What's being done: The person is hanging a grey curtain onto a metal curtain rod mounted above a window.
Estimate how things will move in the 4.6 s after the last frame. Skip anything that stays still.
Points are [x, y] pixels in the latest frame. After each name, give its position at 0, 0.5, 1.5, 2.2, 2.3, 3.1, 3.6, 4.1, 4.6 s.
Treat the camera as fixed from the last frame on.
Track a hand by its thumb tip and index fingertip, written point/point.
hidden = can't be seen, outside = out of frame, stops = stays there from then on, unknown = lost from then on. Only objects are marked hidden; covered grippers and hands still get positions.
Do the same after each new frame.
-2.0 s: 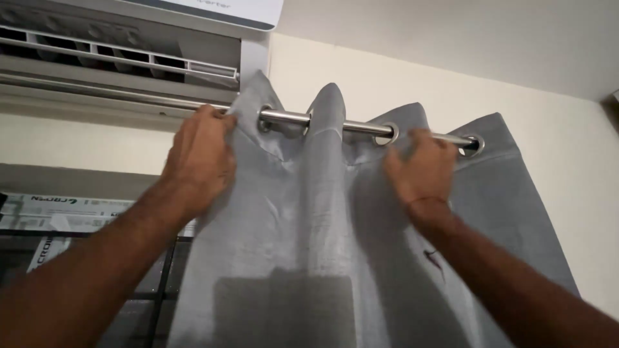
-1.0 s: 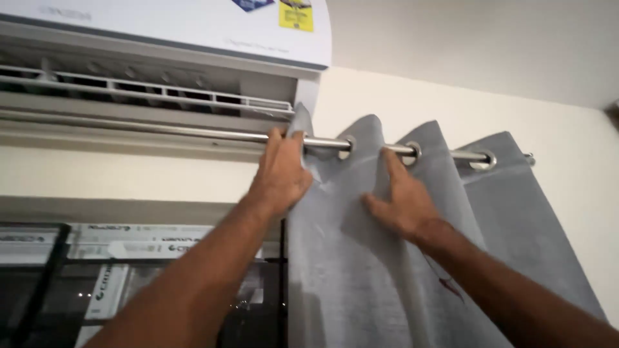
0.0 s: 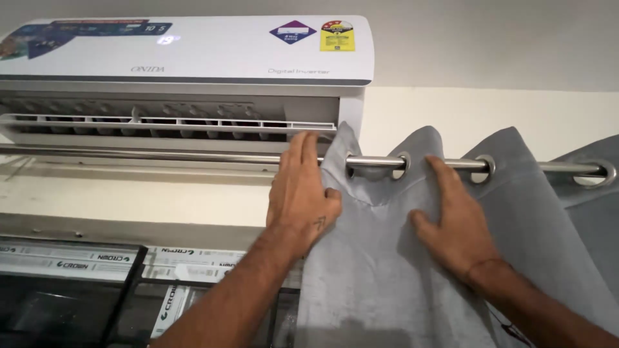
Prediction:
grey eyelet curtain: [455, 246] [490, 249] [505, 251] [481, 245] [482, 245] [481, 247] [487, 251] [496, 262] [468, 249]
white air conditioner flap: [169, 122] [193, 121] [208, 114] [208, 114] [208, 114] [200, 119] [200, 123] [257, 127] [257, 127]
left hand: [332, 190]/[310, 132] [361, 199]/[338, 126] [356, 170]/[350, 175] [344, 165]/[337, 172] [353, 166]/[341, 173] [337, 176]/[344, 139] [333, 182]/[354, 137] [344, 194]/[345, 152] [328, 185]/[327, 149]
right hand: [414, 216]/[433, 155] [427, 218]/[444, 153] [450, 217]/[463, 156] [435, 195]/[465, 145] [435, 194]/[464, 143] [430, 205]/[460, 157] [434, 206]/[468, 156] [440, 214]/[463, 156] [430, 199]/[463, 148]

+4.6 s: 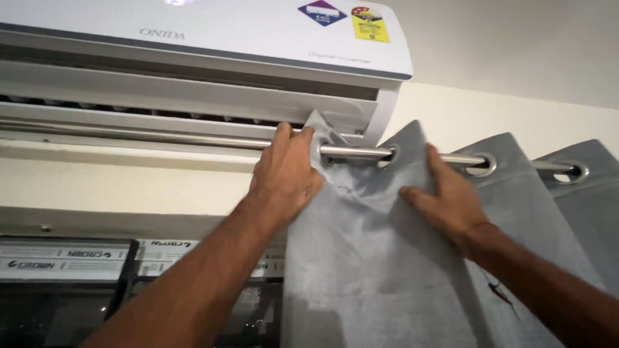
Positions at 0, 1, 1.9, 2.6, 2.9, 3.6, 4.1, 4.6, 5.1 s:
grey eyelet curtain: [440, 242] [438, 258] [437, 254] [411, 260] [404, 272] [407, 262] [405, 258] [431, 260] [424, 261]
left hand: [309, 176]/[309, 139] [433, 194]/[392, 157] [390, 179]/[364, 147] [331, 173]/[351, 139] [415, 190]/[416, 144] [585, 233]/[575, 193] [585, 220]/[560, 179] outside/[562, 159] [615, 195]/[556, 152]
right hand: [406, 193]/[439, 145] [487, 205]/[520, 179] [491, 201]/[524, 188] [468, 208]/[469, 208] [561, 209]/[561, 207] outside/[591, 248] [618, 223]/outside outside outside

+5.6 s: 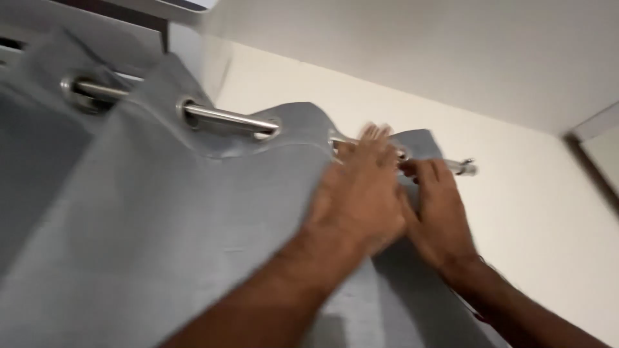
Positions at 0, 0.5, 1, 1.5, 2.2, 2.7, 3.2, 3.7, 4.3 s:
grey eyelet curtain: [242, 227] [198, 215] [202, 218] [211, 221] [228, 226] [220, 225] [228, 220] [242, 227] [240, 234]
left hand: [394, 191]/[387, 141] [274, 171]/[267, 143] [65, 125]/[62, 83] [74, 93]/[89, 91] [83, 92]/[97, 84] [81, 87]/[77, 107] [90, 67]/[65, 101] [94, 87]/[79, 115] [47, 99]/[33, 108]
right hand: [398, 190]/[405, 167] [292, 166]/[334, 149] [162, 143]/[213, 118] [190, 171]/[219, 103] [213, 146]/[262, 119] [201, 124]/[245, 132] [219, 112]/[275, 118] [229, 127]/[292, 114] [276, 135]/[304, 158]

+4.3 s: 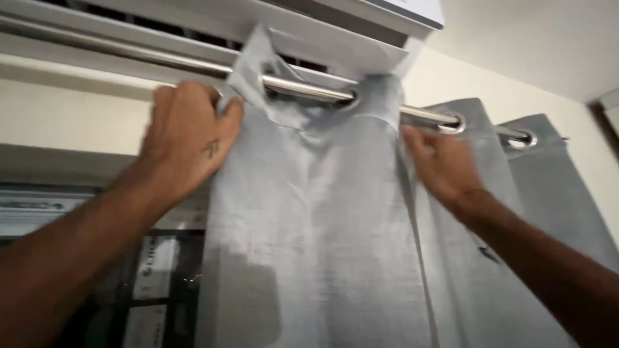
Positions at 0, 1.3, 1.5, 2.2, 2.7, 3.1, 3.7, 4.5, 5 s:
grey eyelet curtain: [397, 222] [383, 228] [379, 229] [362, 208] [388, 205] [383, 215] [381, 222] [357, 208] [350, 207]
left hand: [240, 104]/[217, 112] [340, 155]/[319, 166] [286, 157]/[260, 127] [214, 120]/[205, 147] [247, 72]/[232, 92] [231, 70]/[213, 94] [226, 104]/[241, 135] [214, 118]/[182, 138] [214, 115]/[187, 142]
right hand: [406, 132]/[417, 152] [473, 192]/[486, 193] [434, 155]/[446, 155] [351, 141]/[372, 127] [364, 144]/[379, 131] [364, 144]/[374, 131] [355, 148]/[363, 134] [371, 107]/[381, 97] [335, 125]/[359, 100]

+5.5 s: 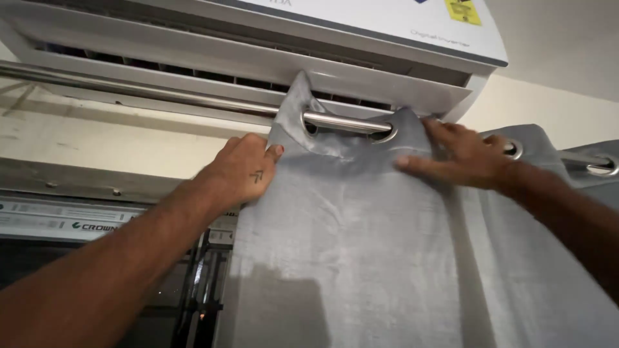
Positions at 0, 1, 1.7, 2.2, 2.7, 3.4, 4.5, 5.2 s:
grey eyelet curtain: [426, 242] [436, 243] [440, 268] [450, 320] [489, 318] [420, 259] [436, 280] [436, 280]
left hand: [281, 148]/[259, 173] [289, 155]/[262, 184] [284, 230]/[246, 251] [295, 339]/[280, 328] [328, 252]/[368, 262] [246, 157]/[252, 168] [210, 263]/[192, 257] [450, 275]/[421, 242]
right hand: [408, 164]/[428, 123] [406, 183]/[446, 201] [447, 228]/[472, 231] [386, 331]/[398, 297] [345, 279]/[366, 262] [362, 235]/[383, 223] [486, 267]/[528, 237] outside

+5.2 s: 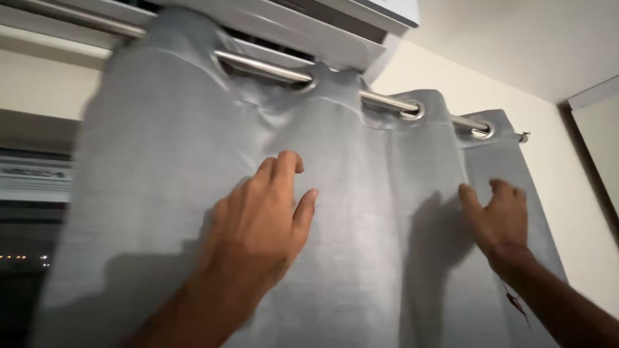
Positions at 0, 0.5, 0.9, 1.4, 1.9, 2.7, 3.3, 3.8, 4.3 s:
grey eyelet curtain: [309, 203] [320, 204] [340, 195] [326, 191] [329, 187] [350, 185] [338, 184] [345, 193] [349, 192]
left hand: [312, 196]/[294, 169] [415, 172]/[384, 193] [435, 162]/[394, 182] [386, 153]/[371, 164] [389, 152]/[376, 164] [392, 149]/[376, 162] [409, 148]/[392, 164] [417, 154]/[400, 172] [409, 159]/[394, 173]
right hand: [463, 188]/[493, 181] [411, 186]/[417, 193] [453, 163]/[453, 168] [475, 150]/[457, 160] [472, 156]/[484, 160] [458, 127]/[466, 101] [471, 145]/[475, 145] [476, 143]/[477, 136] [459, 149]/[463, 116]

